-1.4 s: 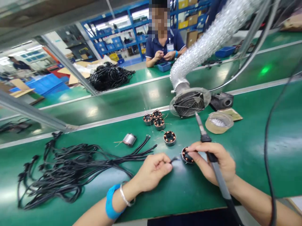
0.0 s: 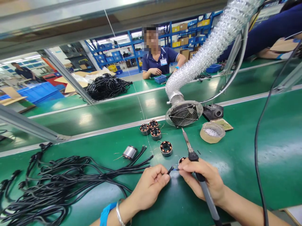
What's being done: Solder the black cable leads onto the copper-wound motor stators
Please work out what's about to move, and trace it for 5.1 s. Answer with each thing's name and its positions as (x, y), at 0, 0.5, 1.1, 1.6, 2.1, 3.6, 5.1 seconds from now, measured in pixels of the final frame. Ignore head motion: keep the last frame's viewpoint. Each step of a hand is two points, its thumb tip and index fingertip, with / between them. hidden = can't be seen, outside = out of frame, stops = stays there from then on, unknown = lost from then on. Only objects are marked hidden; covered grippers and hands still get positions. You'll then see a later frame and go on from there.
soldering iron: (198, 171) (190, 177) (189, 175) (189, 172) (191, 173) (193, 162) (185, 159)
copper-wound motor stator: (183, 164) (181, 167) hidden hidden (182, 170) (180, 162) (183, 163)
copper-wound motor stator: (130, 153) (128, 153) (144, 140) (146, 135) stops
black power cable: (129, 190) (140, 189) (138, 189) (141, 184) (135, 189) (127, 176) (126, 177)
left hand: (170, 175)/(164, 182) (135, 166)/(140, 159) (137, 138)/(138, 138) (150, 140)/(154, 140) (174, 165)/(178, 172) (178, 160)/(173, 170) (172, 155)/(166, 160)
right hand: (184, 170)/(183, 169) (180, 176)/(176, 177) (179, 173)/(176, 172) (180, 172)/(176, 172) (180, 171)/(178, 169) (179, 161)/(176, 158) (176, 154)/(169, 151)

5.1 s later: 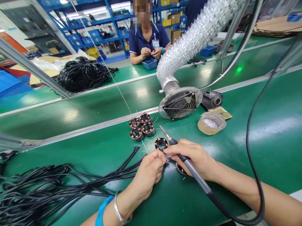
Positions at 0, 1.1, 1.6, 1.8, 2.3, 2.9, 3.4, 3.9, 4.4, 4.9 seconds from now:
soldering iron: (185, 161) (216, 155) (215, 173) (217, 176) (215, 176) (219, 174) (219, 172) (191, 167) (192, 169) (194, 170)
thin solder wire: (129, 110) (132, 112) (132, 113) (132, 114) (132, 114) (132, 114) (132, 114) (134, 113) stops
left hand: (169, 156)/(163, 162) (169, 156)/(163, 163) (169, 158)/(164, 163) (169, 158)/(164, 164) (169, 157)/(164, 163) (169, 157)/(164, 163) (169, 157)/(165, 163) (171, 159)/(167, 166) (171, 161)/(164, 167) (170, 163)/(166, 168)
right hand: (174, 154)/(166, 153) (200, 155)/(194, 152) (200, 169)/(190, 166) (202, 171)/(191, 168) (200, 171)/(189, 168) (202, 169)/(193, 166) (204, 168)/(194, 160) (179, 158)/(168, 157) (182, 163)/(171, 162) (181, 162)/(171, 159)

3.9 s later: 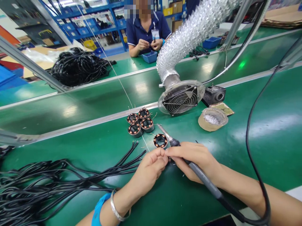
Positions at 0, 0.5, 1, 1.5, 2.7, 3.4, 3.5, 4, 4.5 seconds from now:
soldering iron: (191, 164) (192, 166) (194, 167) (237, 178) (231, 193) (233, 187) (232, 187) (238, 186) (238, 184)
black power cable: (112, 190) (111, 191) (113, 193) (115, 196) (119, 193) stops
left hand: (170, 156)/(166, 162) (170, 158)/(163, 164) (169, 160)/(165, 165) (169, 161)/(168, 167) stops
right hand: (178, 155)/(167, 154) (181, 160)/(170, 160) (180, 158)/(170, 156) (215, 173)/(202, 162) (211, 183)/(197, 178) (212, 182)/(200, 176) (211, 182)/(199, 175) (215, 181)/(204, 172) (215, 177)/(205, 168)

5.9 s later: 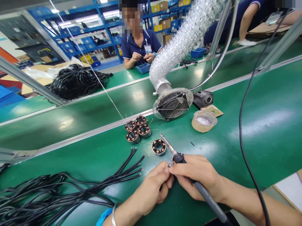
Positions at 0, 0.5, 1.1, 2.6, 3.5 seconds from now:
soldering iron: (191, 177) (195, 171) (195, 169) (195, 167) (194, 171)
black power cable: (111, 203) (114, 202) (116, 199) hidden (117, 201)
thin solder wire: (120, 113) (121, 112) (128, 112) hidden (121, 115)
right hand: (179, 171)/(170, 173) (180, 166)/(174, 168) (179, 165)/(174, 164) (181, 166)/(175, 162) (178, 167)/(173, 166)

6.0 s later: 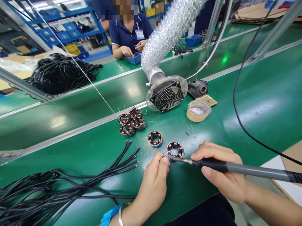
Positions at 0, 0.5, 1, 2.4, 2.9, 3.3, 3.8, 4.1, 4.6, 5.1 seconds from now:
soldering iron: (221, 166) (225, 177) (233, 167) (183, 157) (181, 156) (179, 153) (178, 162) (183, 157) (179, 151) (178, 151)
copper-wound motor stator: (175, 151) (175, 151) (175, 151) (171, 151) (172, 154) (172, 155) (175, 163) (177, 169) (186, 187) (186, 187)
copper-wound motor stator: (155, 139) (155, 139) (155, 139) (155, 139) (155, 139) (155, 139) (155, 139) (154, 140) (170, 150) (169, 150)
black power cable: hidden hidden (121, 196) (111, 192) (111, 193) (112, 194) (120, 199) (140, 202) stops
thin solder wire: hidden hidden (111, 109) (105, 109) (105, 109) (105, 109) (105, 109) (105, 109) (105, 109) (124, 110)
right hand: (204, 165)/(194, 163) (206, 174)/(193, 170) (211, 159)/(201, 153) (175, 159)/(168, 158) (170, 156)/(163, 154) (170, 158)/(162, 150) (174, 158)/(164, 161) (175, 162)/(168, 152) (169, 159)/(163, 147) (166, 160)/(162, 147)

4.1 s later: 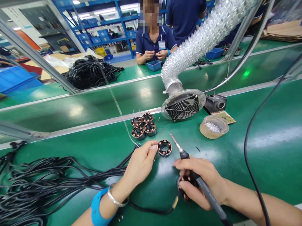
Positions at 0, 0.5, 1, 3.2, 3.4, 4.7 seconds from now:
soldering iron: (194, 175) (189, 166) (188, 166) (186, 164) (189, 164) (186, 163)
copper-wound motor stator: (186, 186) (195, 210) stops
copper-wound motor stator: (164, 148) (180, 162) (178, 163) (178, 166) (181, 164) (178, 164)
black power cable: hidden hidden hidden hidden outside (122, 177)
thin solder wire: (120, 113) (120, 113) (142, 115) hidden hidden (142, 115)
left hand: (155, 146)/(159, 144) (166, 161)/(165, 161) (169, 155)/(167, 161) unknown
right hand: (185, 177)/(179, 165) (177, 171)/(173, 158) (174, 172)/(172, 158) (175, 171)/(172, 159) (177, 173)/(173, 158) (170, 163)/(168, 150)

